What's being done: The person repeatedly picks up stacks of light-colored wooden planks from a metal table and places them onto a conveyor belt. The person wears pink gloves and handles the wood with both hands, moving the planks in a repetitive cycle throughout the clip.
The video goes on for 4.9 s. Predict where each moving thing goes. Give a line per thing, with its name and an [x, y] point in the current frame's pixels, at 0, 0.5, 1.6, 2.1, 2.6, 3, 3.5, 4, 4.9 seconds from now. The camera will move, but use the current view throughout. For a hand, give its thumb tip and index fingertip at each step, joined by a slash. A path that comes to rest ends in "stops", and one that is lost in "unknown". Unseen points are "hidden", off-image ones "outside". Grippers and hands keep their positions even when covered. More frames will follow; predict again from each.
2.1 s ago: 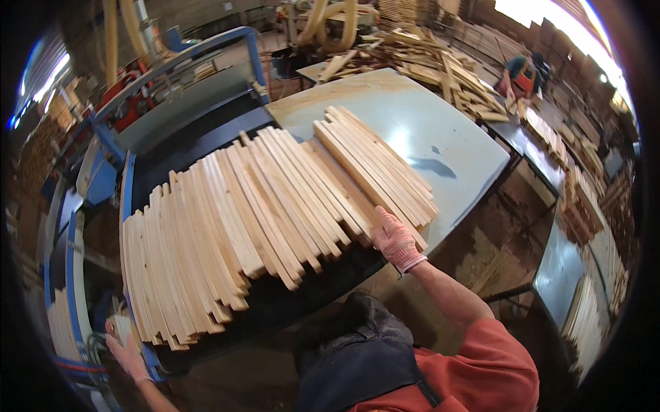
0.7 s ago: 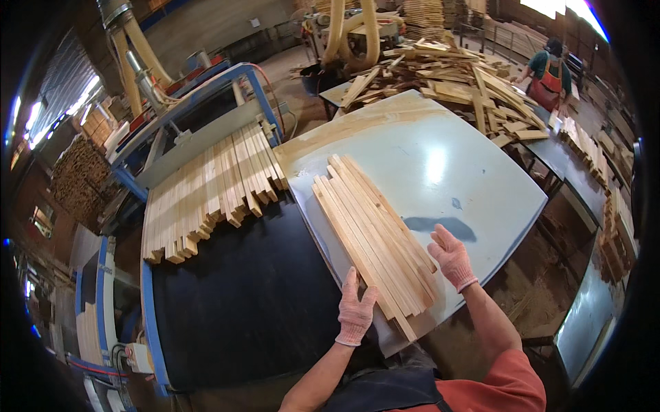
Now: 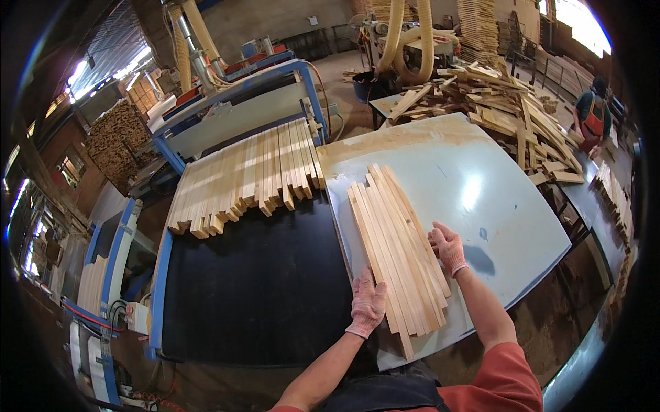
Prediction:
small bundle of wooden planks: [397, 252] [402, 251] [238, 296] [165, 290] [180, 262] hidden hidden hidden hidden
left hand: [385, 284]/[366, 268] [393, 280]/[371, 266] [242, 318]/[221, 299] [184, 305]/[167, 294] [187, 294]/[173, 282] [375, 382]/[386, 381] [398, 359]/[389, 361] [495, 324]/[484, 327] [549, 270]/[543, 275]
right hand: [434, 230]/[434, 224] [436, 231]/[434, 227] [247, 289]/[261, 284] [177, 291]/[184, 288] [221, 366]/[234, 366] [397, 398]/[403, 393] outside [492, 408]/[490, 410] [592, 289]/[589, 293]

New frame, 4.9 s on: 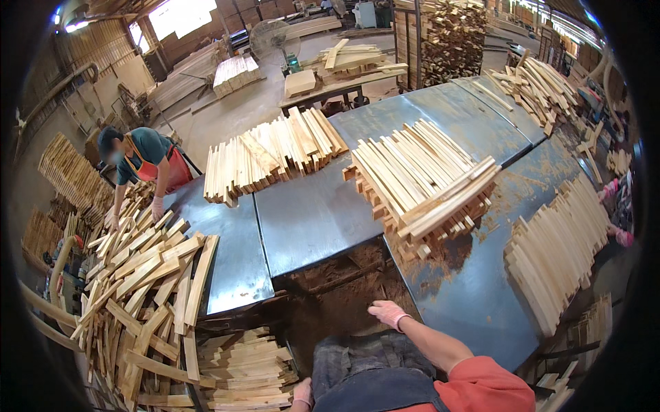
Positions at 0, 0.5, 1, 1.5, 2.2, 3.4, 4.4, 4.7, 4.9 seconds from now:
wide pale wooden plank: [258, 152] [258, 152] [251, 152] [260, 145] [305, 135] [399, 154] hidden hidden hidden
wide reddish wooden plank: [302, 132] [302, 132] [297, 140] [289, 141] [435, 186] [435, 186] hidden hidden hidden
flat light wooden plank: hidden hidden hidden hidden hidden [284, 121] [280, 139] [274, 131] [263, 116]
left hand: [310, 378]/[314, 383] [280, 228]/[272, 227] [279, 175]/[258, 172] [275, 180]/[261, 174] [296, 188]/[296, 181] [319, 214]/[321, 218] [267, 225]/[271, 230] [270, 221]/[272, 226] [270, 196]/[268, 197]
right hand: [369, 313]/[372, 306] [315, 240]/[323, 240] [305, 163]/[315, 153] [294, 169]/[300, 166] [296, 201]/[304, 200] [355, 182]/[367, 167] [294, 171]/[292, 161] [289, 144]/[288, 134] [281, 119]/[279, 106]

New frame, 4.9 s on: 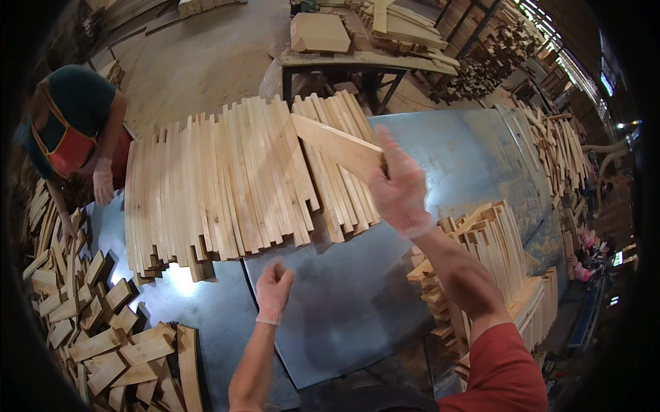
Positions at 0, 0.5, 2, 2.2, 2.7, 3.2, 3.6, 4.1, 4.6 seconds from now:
flat light wooden plank: [338, 147] [372, 218] [161, 245] [161, 245] hidden hidden hidden hidden hidden
wide bundle of wooden planks: [270, 173] [270, 173] [274, 176] [274, 174] [295, 264] [324, 339] [322, 333] [338, 353] [332, 402]
left hand: [291, 273]/[282, 264] [311, 272]/[288, 247] [256, 255]/[224, 250] [254, 254]/[222, 245] [291, 351]/[261, 344] [320, 411]/[296, 404] [271, 362]/[251, 352] [297, 385]/[290, 371] outside
right hand: [378, 169]/[381, 129] [450, 162]/[453, 111] [330, 234]/[356, 203] [329, 231]/[355, 199] [361, 326]/[384, 295] [390, 382]/[401, 356] [383, 318]/[388, 300] [392, 343]/[385, 332] [394, 387]/[381, 380]

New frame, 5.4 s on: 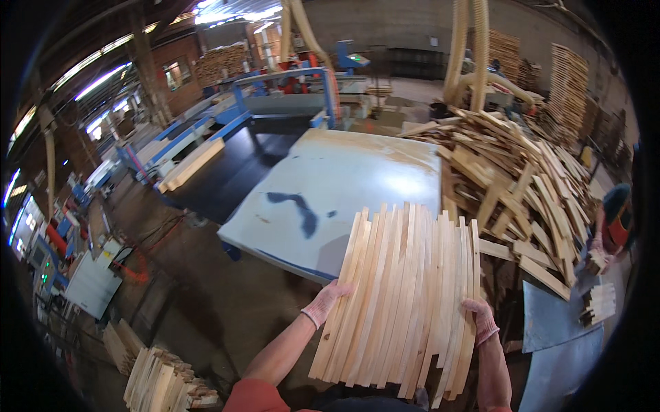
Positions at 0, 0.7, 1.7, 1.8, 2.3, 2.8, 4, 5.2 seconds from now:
wide bundle of wooden planks: [402, 297] [335, 239] [222, 174] [213, 173] [215, 172] hidden hidden hidden
left hand: [352, 286]/[355, 280] [312, 217]/[298, 205] [216, 170]/[211, 163] [207, 168]/[203, 162] [203, 166]/[200, 162] [240, 203]/[251, 211] [382, 394]/[377, 388] outside
right hand: [466, 302]/[460, 295] [399, 244]/[399, 245] [243, 172]/[249, 171] [231, 171]/[239, 172] [220, 180]/[235, 183] [229, 257]/[229, 263] outside outside

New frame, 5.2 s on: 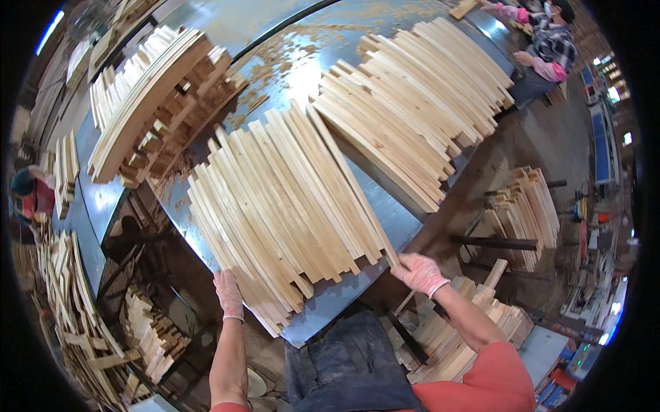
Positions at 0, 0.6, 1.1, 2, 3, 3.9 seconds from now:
wide bundle of wooden planks: [289, 211] [273, 226] [257, 277] [211, 406] outside outside
left hand: [229, 272]/[229, 271] [221, 267]/[210, 267] [236, 326]/[243, 315] outside outside outside
right hand: [396, 266]/[401, 257] [345, 177]/[341, 180] [324, 244]/[324, 239] [223, 364]/[236, 363] outside outside

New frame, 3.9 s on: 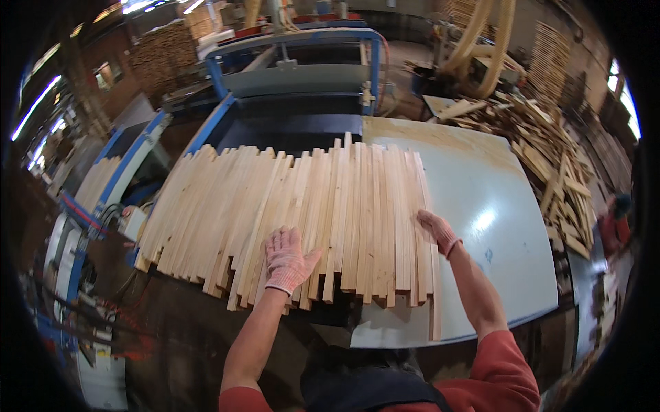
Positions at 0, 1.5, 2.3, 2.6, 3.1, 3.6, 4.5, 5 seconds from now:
wide bundle of wooden planks: [361, 221] [346, 232] [411, 240] [411, 240] [411, 240] [411, 240] hidden hidden
left hand: [319, 250]/[292, 227] [235, 236]/[219, 214] [137, 229]/[125, 218] [152, 259]/[165, 255] [263, 339]/[262, 344] [289, 333]/[282, 336] [417, 357]/[408, 355] [505, 349]/[494, 348]
right hand: [421, 212]/[417, 218] [356, 207]/[371, 183] [356, 217]/[372, 214] [351, 220]/[362, 224] [305, 335]/[310, 324] [368, 410]/outside outside outside

